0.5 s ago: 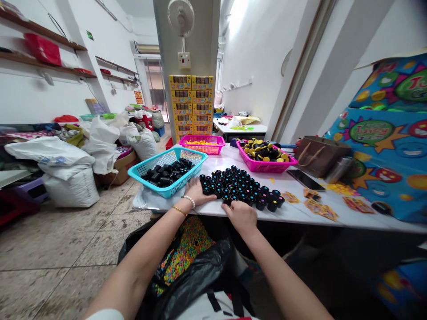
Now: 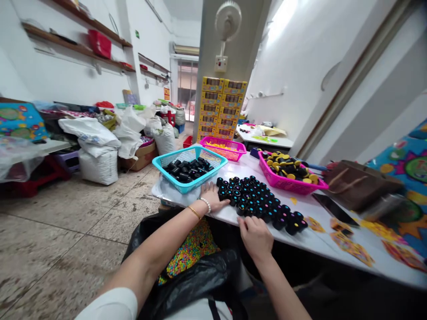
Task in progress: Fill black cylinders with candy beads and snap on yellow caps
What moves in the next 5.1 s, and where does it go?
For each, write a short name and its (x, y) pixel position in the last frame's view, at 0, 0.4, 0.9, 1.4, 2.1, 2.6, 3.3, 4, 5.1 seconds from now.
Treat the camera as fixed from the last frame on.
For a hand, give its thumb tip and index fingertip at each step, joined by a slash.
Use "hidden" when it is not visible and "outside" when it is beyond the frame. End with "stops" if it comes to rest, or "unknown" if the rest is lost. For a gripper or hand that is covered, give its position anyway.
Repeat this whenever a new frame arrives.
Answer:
black cylinder: hidden hidden hidden hidden (196, 263) (194, 250) (161, 261) (162, 265) (163, 264)
left hand: (230, 201)/(216, 186) (201, 251)/(205, 220) (142, 261)/(141, 240) (151, 237)/(148, 219) (168, 260)/(171, 254) (185, 255)/(187, 240) (163, 268)/(165, 255) (164, 270)/(166, 256) (163, 271)/(169, 257)
right hand: (241, 218)/(245, 227) (226, 237)/(230, 247) (176, 240)/(173, 236) (195, 246)/(195, 250) (200, 262)/(195, 267) (194, 257)/(191, 246) (174, 231)/(180, 230) (196, 250)/(192, 248) (190, 264)/(183, 254)

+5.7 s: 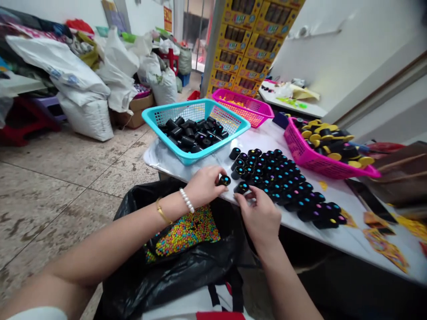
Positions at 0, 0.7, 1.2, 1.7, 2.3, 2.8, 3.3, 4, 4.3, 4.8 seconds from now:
black bag-lined tray of candy beads: (180, 242) (180, 242) (180, 242) (180, 242) (174, 233) (160, 235) (156, 231) (157, 245) (168, 242) (172, 236)
black cylinder: (223, 180) (231, 163) stops
black cylinder: (242, 188) (240, 179) stops
black cylinder: hidden hidden hidden hidden (102, 223) (97, 215) (90, 207) (98, 233) (100, 241) (132, 236)
black cylinder: hidden hidden hidden (198, 201) (217, 217) (207, 225) (204, 225) (206, 220) (209, 226) (206, 221)
left hand: (227, 187)/(227, 178) (222, 175)/(219, 175) (169, 202)/(171, 204) (173, 219)/(174, 214) (132, 219)/(117, 215) unknown
right hand: (239, 193)/(248, 187) (236, 196)/(238, 194) (191, 197)/(191, 198) (191, 205)/(195, 196) (214, 222)/(212, 210) (203, 228)/(202, 220) (200, 229)/(200, 221) (203, 224)/(203, 216) (208, 228)/(211, 221) (201, 230)/(197, 224)

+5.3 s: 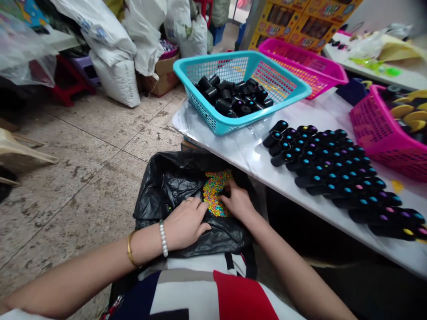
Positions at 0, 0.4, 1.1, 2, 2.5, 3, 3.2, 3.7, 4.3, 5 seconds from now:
black cylinder: (188, 197) (211, 198) (187, 174) (194, 178) (196, 185) (199, 189) (200, 190) (200, 189) (241, 172) (271, 147)
black cylinder: (225, 192) (220, 198) hidden (222, 199) (220, 204) (222, 205) (224, 198) (227, 189) (268, 181) (276, 163)
left hand: (210, 226)/(209, 210) (217, 203)/(224, 190) (195, 179)/(191, 169) (200, 184)/(198, 174) (203, 191)/(201, 180) (205, 196)/(206, 184) (205, 196)/(206, 185) (204, 197)/(207, 185) (240, 181)/(245, 166) (268, 163)/(273, 142)
right hand: (222, 197)/(225, 189) (220, 204)/(226, 192) (195, 209)/(197, 207) (225, 203)/(217, 195) (226, 207)/(220, 202) (224, 209)/(216, 202) (220, 202)/(224, 200) (223, 194)/(230, 184) (264, 187)/(273, 181) (274, 170)/(274, 178)

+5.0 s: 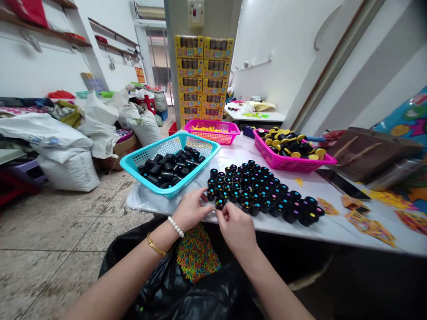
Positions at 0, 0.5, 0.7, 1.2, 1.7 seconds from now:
black bag-lined tray of candy beads: (177, 271) (177, 271) (177, 271) (164, 283) (185, 285)
left hand: (213, 207)/(211, 190) (209, 212)/(209, 194) (205, 222)/(209, 210) (119, 282)/(104, 263) (151, 274)/(154, 261)
right hand: (220, 210)/(223, 217) (212, 218)/(215, 225) (192, 233)/(190, 217) (228, 272)/(229, 259) (269, 308)/(266, 299)

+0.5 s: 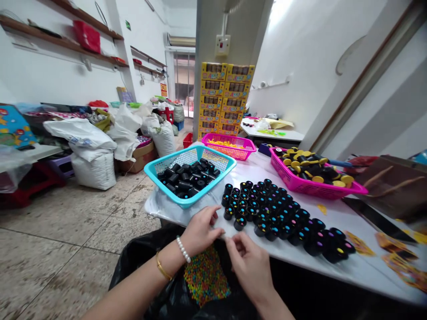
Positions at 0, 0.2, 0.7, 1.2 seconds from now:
black bag-lined tray of candy beads: (183, 276) (183, 276) (172, 298) (194, 304)
left hand: (223, 228)/(224, 209) (219, 238)/(224, 225) (129, 286)/(117, 263) (162, 284)/(163, 271)
right hand: (227, 234)/(229, 242) (208, 248)/(206, 230) (239, 299)/(239, 284) outside

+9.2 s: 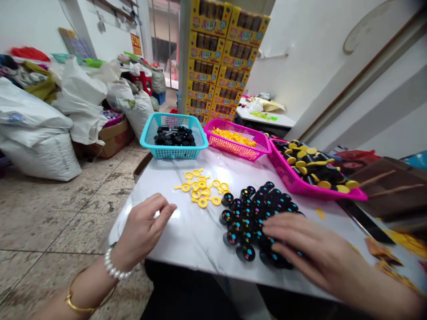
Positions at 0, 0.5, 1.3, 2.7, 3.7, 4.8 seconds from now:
black cylinder: (231, 237) (231, 237) (231, 237) (191, 248) (193, 247) (189, 244)
yellow ring cap: (185, 188) (178, 197) (249, 319) (198, 245) (199, 244) (197, 237)
left hand: (173, 200)/(168, 211) (180, 203)/(175, 206) (236, 260)/(227, 240) (194, 257)/(194, 244) (193, 245)/(198, 240) (197, 259)/(199, 245)
right hand: (277, 246)/(261, 231) outside outside/(249, 318) (196, 247)/(198, 239) (191, 244)/(205, 236) (187, 247)/(190, 239)

